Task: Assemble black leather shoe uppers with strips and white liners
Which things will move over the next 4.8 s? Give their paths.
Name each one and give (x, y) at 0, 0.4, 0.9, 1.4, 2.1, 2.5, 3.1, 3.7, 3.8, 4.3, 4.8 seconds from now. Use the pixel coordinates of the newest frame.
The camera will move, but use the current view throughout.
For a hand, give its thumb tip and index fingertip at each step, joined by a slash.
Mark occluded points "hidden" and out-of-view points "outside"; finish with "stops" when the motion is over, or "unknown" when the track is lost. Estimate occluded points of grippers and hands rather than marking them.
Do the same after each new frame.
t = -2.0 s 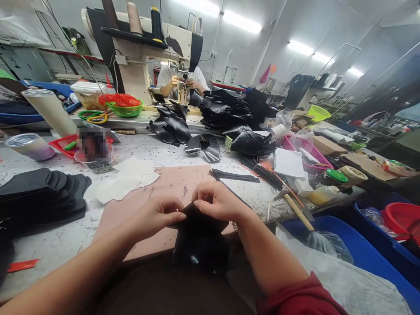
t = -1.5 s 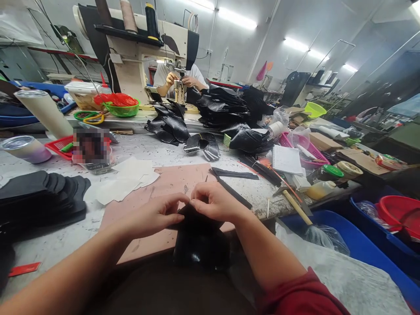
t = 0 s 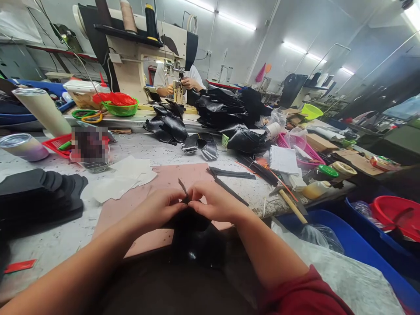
black leather shoe upper with attached strip: (197, 236) (197, 238) (196, 240) (196, 234) (195, 235) (195, 232) (194, 232) (167, 105) (162, 106) (165, 122) (165, 122)
left hand: (187, 205)/(182, 211) (191, 207)/(182, 213) (183, 199)/(186, 203) (187, 203)/(189, 204) (187, 201)/(179, 208) (186, 200)/(189, 203) (173, 197)/(180, 201) (94, 221)/(100, 210) (92, 221)/(99, 212) outside outside
right hand: (193, 204)/(196, 206) (194, 204)/(193, 204) (189, 201)/(187, 205) (193, 199)/(198, 202) (190, 199)/(191, 202) (190, 196)/(194, 198) (190, 197)/(185, 192) (162, 95)/(162, 88) (156, 100)/(155, 92) (109, 199)/(100, 202) (138, 210)/(133, 213)

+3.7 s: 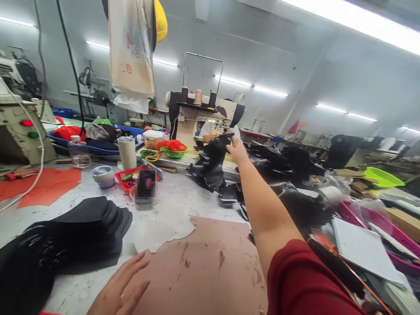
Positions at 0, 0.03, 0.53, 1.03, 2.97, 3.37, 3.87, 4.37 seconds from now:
black leather shoe upper with attached strip: (217, 151) (212, 151) (211, 165) stops
black leather shoe upper panel: hidden hidden (26, 246) outside (173, 297) stops
white liner piece: hidden hidden hidden hidden (170, 226) (216, 262) (217, 256) (222, 251)
left hand: (142, 277)/(148, 260) (140, 276)/(146, 261) (51, 242)/(54, 243) (9, 214)/(18, 221) unknown
right hand: (224, 149)/(224, 143) (217, 152)/(217, 145) (157, 246)/(149, 247) (185, 277)/(178, 279) (184, 244)/(180, 238) (229, 267)/(228, 264) (231, 252)/(227, 240) (234, 245)/(234, 241)

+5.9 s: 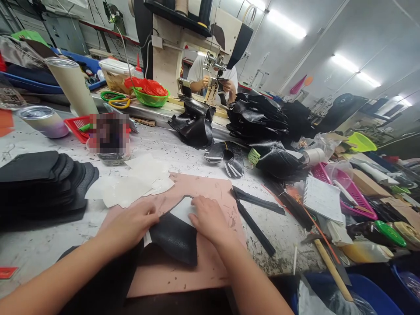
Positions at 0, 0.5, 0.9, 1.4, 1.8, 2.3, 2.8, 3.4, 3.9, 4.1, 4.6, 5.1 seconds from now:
black leather shoe upper panel: (151, 241) (178, 223) (171, 218) (171, 218) (167, 243) (173, 225) stops
white liner piece: (184, 210) (199, 189) stops
white liner piece: hidden hidden (104, 201) (153, 167) (146, 216) (115, 276) (101, 297) (131, 273) (130, 271) (131, 268) (137, 266) (138, 257)
left hand: (153, 222)/(157, 228) (167, 238)/(175, 222) (100, 223)/(107, 223) (108, 225)/(107, 226) (106, 286)/(116, 287) (108, 295)/(109, 298) (78, 287)/(100, 275) (99, 298)/(112, 289) (100, 305)/(118, 288) (105, 304)/(119, 287) (122, 270)/(134, 266) (118, 267)/(126, 260)
right hand: (194, 212)/(191, 207) (134, 200)/(135, 196) (114, 212)/(121, 208) (169, 162)/(166, 164) (170, 210)/(174, 210) (155, 269)/(145, 269) (142, 301)/(112, 307) (151, 267)/(147, 252) (148, 265)/(146, 250) (150, 263)/(147, 249) (151, 260)/(148, 240) (148, 283)/(155, 235)

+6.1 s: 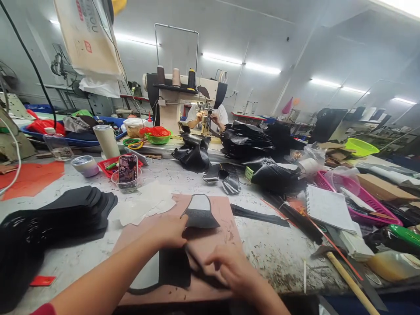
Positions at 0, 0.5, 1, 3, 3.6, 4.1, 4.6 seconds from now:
black leather shoe upper panel: (178, 245) (167, 223) (173, 219) (190, 219) (197, 233) stops
white liner piece: (147, 273) (135, 251) (143, 236) hidden hidden hidden hidden
long black strip: (202, 267) hidden hidden (219, 264) (207, 278) stops
left hand: (183, 238)/(186, 227) (164, 208)/(156, 211) unknown
right hand: (226, 264)/(209, 265) (214, 304)/(211, 298) outside/(207, 314) (194, 228)/(191, 237) unknown

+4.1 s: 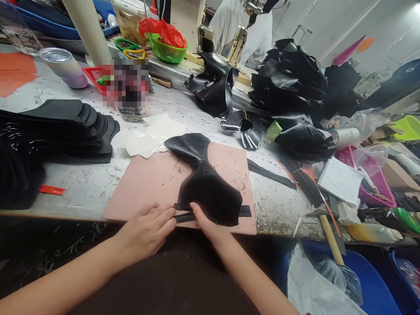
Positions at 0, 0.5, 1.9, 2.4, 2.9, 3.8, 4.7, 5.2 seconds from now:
long black strip: (213, 214) (214, 214) (244, 210) (212, 214) (214, 212) (172, 207) (180, 197) (214, 212)
left hand: (164, 224)/(172, 225) (165, 227)/(174, 227) (197, 228)/(197, 208) (195, 229)/(200, 210) (197, 231)/(203, 208) (200, 216)/(203, 214) (197, 230)/(200, 211) (190, 227)/(195, 217)
right hand: (193, 203)/(197, 197) (194, 203)/(194, 199) (210, 209)/(214, 201) (225, 199)/(223, 187) (224, 198)/(221, 186) (221, 209)/(217, 196) (226, 208)/(223, 197) (215, 208)/(215, 210)

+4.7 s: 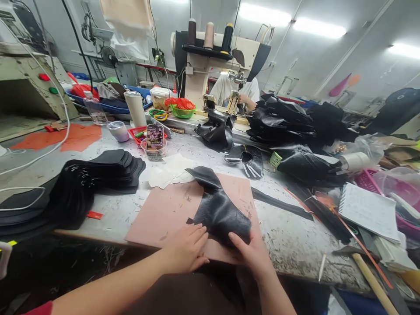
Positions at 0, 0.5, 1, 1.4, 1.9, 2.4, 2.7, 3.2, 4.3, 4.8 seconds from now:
black leather shoe upper panel: (217, 206) (215, 205) (209, 192) (215, 204) (214, 202) (210, 199) (209, 197) (207, 197) (206, 187) (215, 202)
long black strip: (192, 222) (223, 239) (210, 237) (192, 222) (238, 236) (202, 231) (226, 216) (227, 226) (210, 236) (204, 232)
left hand: (206, 256)/(209, 237) (200, 253)/(204, 243) (197, 252)/(197, 245) (197, 259)/(200, 243) (195, 259)/(197, 245) (198, 252)/(197, 244) (195, 246)/(198, 243) (193, 243)/(195, 238) (197, 216)/(196, 223) (190, 230)/(195, 231)
right hand: (231, 234)/(230, 223) (223, 234)/(224, 237) (223, 241)/(211, 218) (224, 245)/(226, 239) (206, 227)/(206, 234) (208, 224)/(211, 226) (206, 225)/(208, 230) (209, 237)/(202, 231) (228, 245)/(219, 242) (219, 228)/(220, 229)

